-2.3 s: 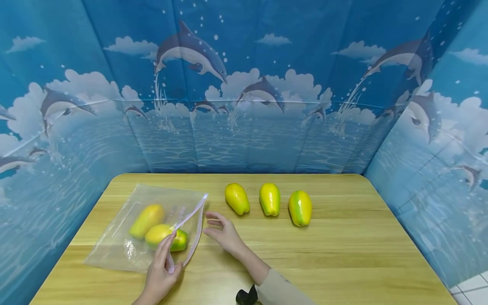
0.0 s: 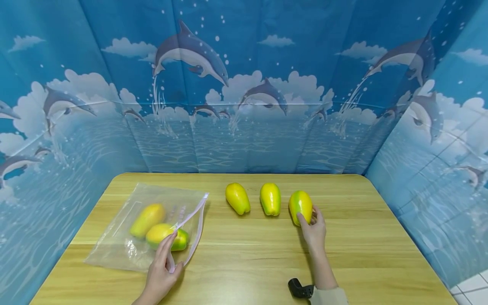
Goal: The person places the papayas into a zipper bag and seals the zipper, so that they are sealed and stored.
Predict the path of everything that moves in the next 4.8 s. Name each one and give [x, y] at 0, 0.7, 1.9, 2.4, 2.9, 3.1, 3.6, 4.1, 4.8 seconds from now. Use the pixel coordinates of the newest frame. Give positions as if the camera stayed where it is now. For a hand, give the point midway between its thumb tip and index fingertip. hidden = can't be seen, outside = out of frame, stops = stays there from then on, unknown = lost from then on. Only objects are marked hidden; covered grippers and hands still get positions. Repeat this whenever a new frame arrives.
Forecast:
yellow-green papaya: [300, 208] [302, 207] [258, 209] [228, 225] [213, 238] [209, 240] [202, 244] [194, 246] [189, 244]
right hand: [314, 210] [313, 210] [270, 212] [241, 225] [224, 238] [221, 239] [215, 241] [205, 243] [199, 240]

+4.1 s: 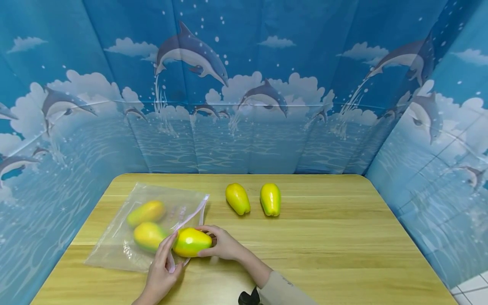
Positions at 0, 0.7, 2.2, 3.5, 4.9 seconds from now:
yellow-green papaya: [192, 242] [187, 240] [172, 238] stops
right hand: [204, 240] [198, 237] [192, 237] [226, 212] [281, 205]

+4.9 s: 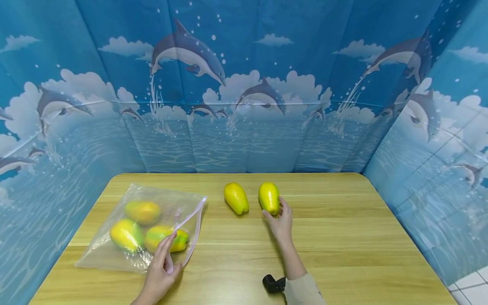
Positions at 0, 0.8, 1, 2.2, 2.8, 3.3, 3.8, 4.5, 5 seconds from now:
yellow-green papaya: [268, 198] [269, 197] [269, 196] [214, 222] [205, 225] [199, 221] [192, 218] [185, 216] [179, 216]
right hand: [279, 205] [281, 202] [281, 199] [230, 223] [219, 225] [213, 221] [208, 220] [206, 218] [202, 220]

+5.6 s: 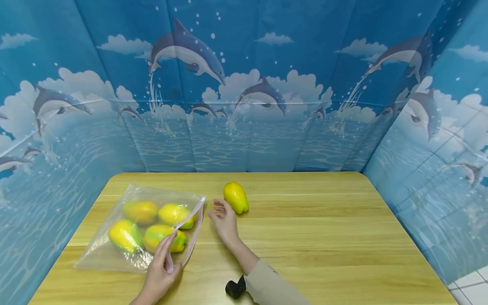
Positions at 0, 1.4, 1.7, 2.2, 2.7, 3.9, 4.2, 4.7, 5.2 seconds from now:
yellow papaya: [236, 197] [237, 197] [237, 198] [227, 207] [214, 224] [197, 235] [189, 239] [183, 239] [176, 238]
right hand: [219, 206] [248, 201] [249, 200] [241, 208] [231, 222] [212, 232] [204, 235] [199, 234] [195, 233]

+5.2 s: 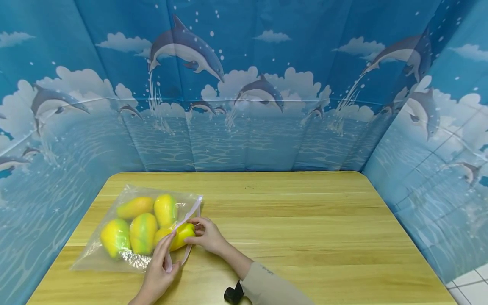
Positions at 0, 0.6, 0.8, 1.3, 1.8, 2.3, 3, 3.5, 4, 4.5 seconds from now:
left hand: [184, 249] [185, 250] [185, 250] [184, 250] [184, 251] [184, 251] [185, 251] [186, 250] [178, 229] [180, 203]
right hand: [193, 231] [192, 228] [190, 227] [187, 228] [189, 227] [209, 204] [207, 199] stops

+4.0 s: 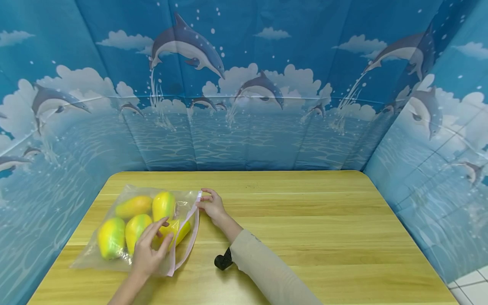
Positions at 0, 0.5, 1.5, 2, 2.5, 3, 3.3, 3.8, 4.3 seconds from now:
left hand: [178, 226] [181, 200] [204, 190] [207, 193] [208, 194] [209, 192] stops
right hand: [206, 197] [207, 197] [208, 198] [209, 198] [210, 198] [209, 197] [209, 196] [209, 199] [209, 207]

